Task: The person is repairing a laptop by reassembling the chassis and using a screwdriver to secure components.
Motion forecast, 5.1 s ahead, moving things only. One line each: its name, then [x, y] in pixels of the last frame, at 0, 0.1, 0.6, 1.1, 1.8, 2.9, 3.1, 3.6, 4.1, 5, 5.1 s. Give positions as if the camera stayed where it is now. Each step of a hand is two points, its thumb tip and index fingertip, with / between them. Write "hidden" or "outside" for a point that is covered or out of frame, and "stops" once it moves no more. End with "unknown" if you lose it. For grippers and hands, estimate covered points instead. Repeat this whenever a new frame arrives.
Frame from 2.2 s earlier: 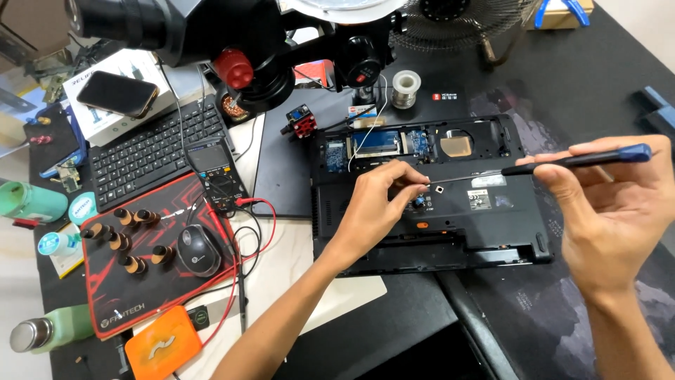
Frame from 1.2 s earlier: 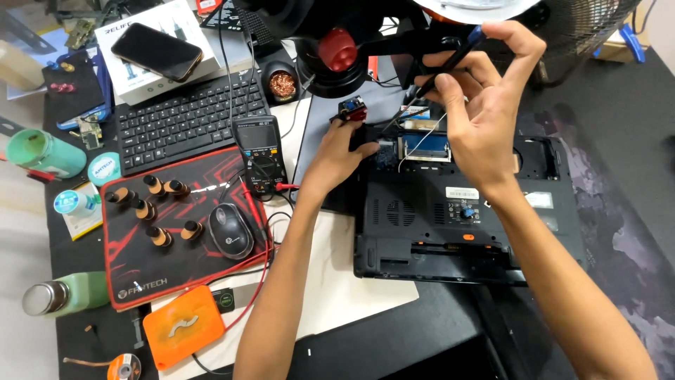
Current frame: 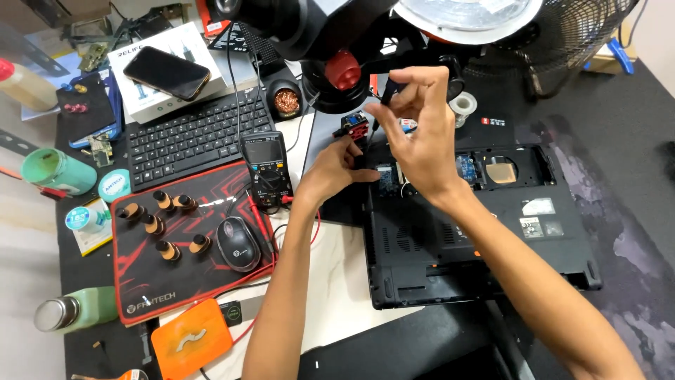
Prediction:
blue-capped black screwdriver: [386, 97] [379, 96] [374, 106] [372, 97] [558, 146] [533, 240] [530, 237] [549, 240] [573, 244] outside outside
left hand: [378, 181]/[355, 158] [376, 180]/[354, 159] [376, 178]/[354, 159] [378, 178]/[355, 157] [400, 177]/[381, 138] [487, 243]/[486, 225] [488, 243]/[485, 223] [510, 242]/[511, 221] [522, 232]/[521, 222] [489, 216]/[483, 207] [489, 215]/[482, 207]
right hand: [372, 103]/[396, 72] [371, 101]/[393, 69] [372, 102]/[389, 78] [369, 98]/[383, 74] [575, 157]/[594, 109] [506, 244]/[506, 231] [505, 244]/[513, 233] [520, 240]/[524, 230] [541, 240]/[527, 230] outside outside

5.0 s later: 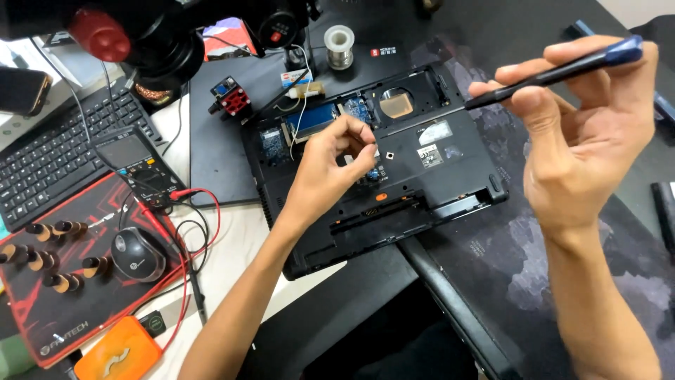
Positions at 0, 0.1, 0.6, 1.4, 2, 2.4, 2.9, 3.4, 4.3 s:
blue-capped black screwdriver: [517, 91] [495, 106] [486, 119] [540, 59] [507, 7] [499, 5] [496, 11] [483, 12] [520, 198]
left hand: [373, 154]/[367, 148] [373, 154]/[366, 148] [373, 159]/[369, 153] [397, 176]/[380, 138] [397, 189]/[392, 146] [393, 193]/[392, 149] [393, 192]/[391, 148] [393, 192]/[391, 149] [484, 275]/[503, 233]
right hand: [522, 82]/[555, 69] [503, 91]/[534, 77] [496, 112]/[526, 88] [550, 53]/outside outside outside outside outside [584, 244]/[600, 214]

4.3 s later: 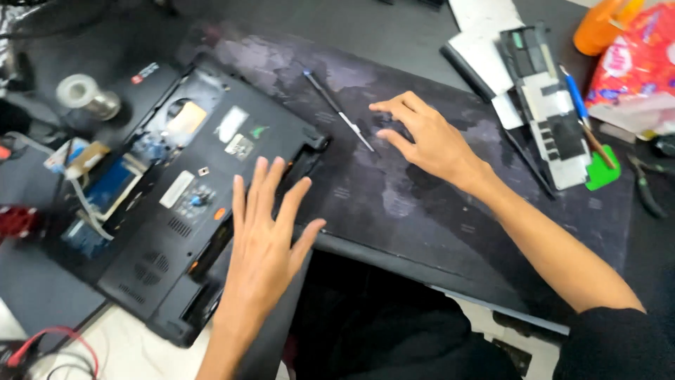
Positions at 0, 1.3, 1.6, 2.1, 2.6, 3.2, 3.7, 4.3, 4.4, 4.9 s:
metal tweezers: [530, 166] [561, 217] [476, 176] [282, 191] [84, 184] [114, 195] [155, 128] [260, 114] [276, 123] [257, 247]
black laptop chassis: [190, 195] [190, 195] [190, 195] [190, 195] [190, 195] [190, 195] [190, 195] [205, 225] [212, 226] [210, 222]
black and silver laptop cover panel: [546, 106] [563, 98] [535, 101] hidden hidden hidden hidden hidden hidden hidden
left hand: [317, 221]/[303, 180] [509, 212]/[508, 208] [423, 195]/[426, 188] [264, 231]/[259, 222] [63, 289]/[47, 273] [95, 307]/[59, 280] [119, 299]/[62, 282] [133, 295]/[74, 274] [141, 295]/[83, 273] [148, 284]/[93, 258]
right hand: [381, 138]/[374, 108] [585, 150]/[588, 144] [546, 159]/[544, 156] [294, 207]/[279, 197] [97, 192]/[102, 176] [138, 192]/[143, 185] [167, 132]/[178, 135] [261, 110]/[269, 116] [276, 117]/[285, 124] [283, 254]/[289, 255]

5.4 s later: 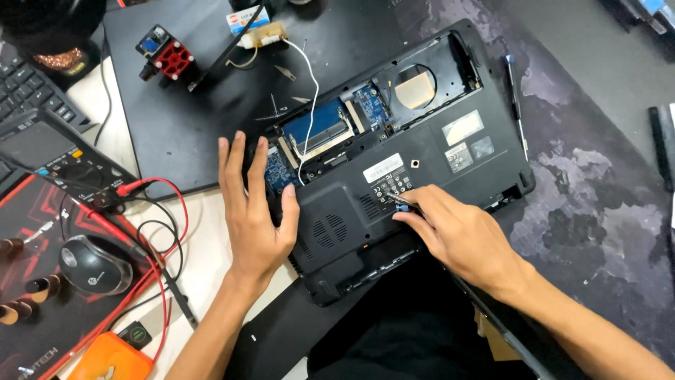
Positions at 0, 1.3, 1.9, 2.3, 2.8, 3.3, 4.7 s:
metal tweezers: [406, 203] [334, 127] [323, 140] [322, 142] [323, 144] [325, 148] [319, 187]
black laptop chassis: [392, 164] [356, 189] stops
white antenna wire: [313, 109] [313, 109] [313, 109] [313, 109] [313, 109] [313, 109] [374, 138]
left hand: [287, 189]/[263, 144] [183, 129]/[138, 104] [107, 33]/outside [117, 35]/outside [122, 39]/outside [216, 150]/[183, 127] [297, 218]/[287, 186]
right hand: [401, 220]/[406, 198] [305, 144]/[317, 114] [301, 154]/[314, 132] [301, 156]/[314, 134] [302, 157]/[313, 134] [305, 153]/[320, 128] [316, 193]/[304, 173]

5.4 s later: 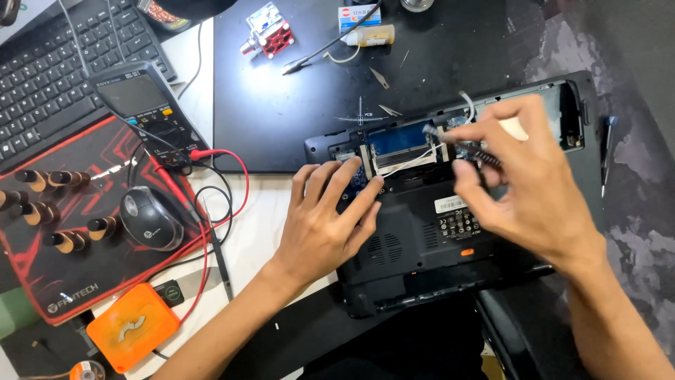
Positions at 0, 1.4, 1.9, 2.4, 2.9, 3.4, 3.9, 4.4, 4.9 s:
metal tweezers: [469, 151] [449, 227] [443, 231] [454, 239] [514, 228] [501, 173] [482, 147] [499, 137] [598, 127]
white antenna wire: [422, 158] [456, 193] [450, 195] [451, 189] [448, 195] [445, 190] [444, 181] [458, 171] [456, 167]
left hand: [375, 209]/[378, 179] [370, 212]/[380, 184] [373, 214]/[387, 188] [372, 214]/[389, 187] [373, 215]/[391, 187] [373, 212]/[391, 186] [376, 210]/[392, 185] [377, 212]/[394, 184] [386, 208]/[407, 171]
right hand: [465, 167]/[454, 137] [453, 240]/[442, 228] [446, 244]/[437, 235] [455, 242]/[448, 235] [478, 230]/[489, 217] [472, 186]/[478, 167] [471, 155]/[473, 138] [483, 143]/[493, 128] [560, 128]/[583, 119]

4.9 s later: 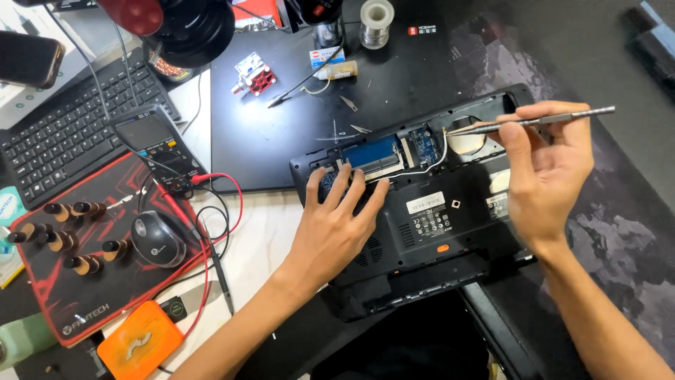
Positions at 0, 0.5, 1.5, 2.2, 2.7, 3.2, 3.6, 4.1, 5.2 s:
metal tweezers: [529, 121] [517, 143] [471, 167] [466, 138] [462, 142] [477, 135] [464, 140] [450, 146] [445, 152]
white antenna wire: [424, 171] [427, 176] [418, 183] [423, 171] [423, 170] [425, 165] [429, 164] [420, 160] [420, 158]
left hand: [369, 216]/[381, 179] [383, 203]/[384, 178] [384, 208]/[389, 176] [385, 209]/[396, 177] [384, 204]/[390, 177] [385, 210]/[396, 175] [382, 209]/[406, 169] [390, 202]/[404, 170] [395, 200]/[410, 172]
right hand: [500, 126]/[517, 117] [500, 149]/[514, 136] [451, 177]/[460, 161] [449, 143]/[462, 126] [444, 147]/[460, 129] [461, 143]/[477, 126] [526, 131]/[517, 121] [426, 153]/[442, 147] [424, 166]/[421, 155]

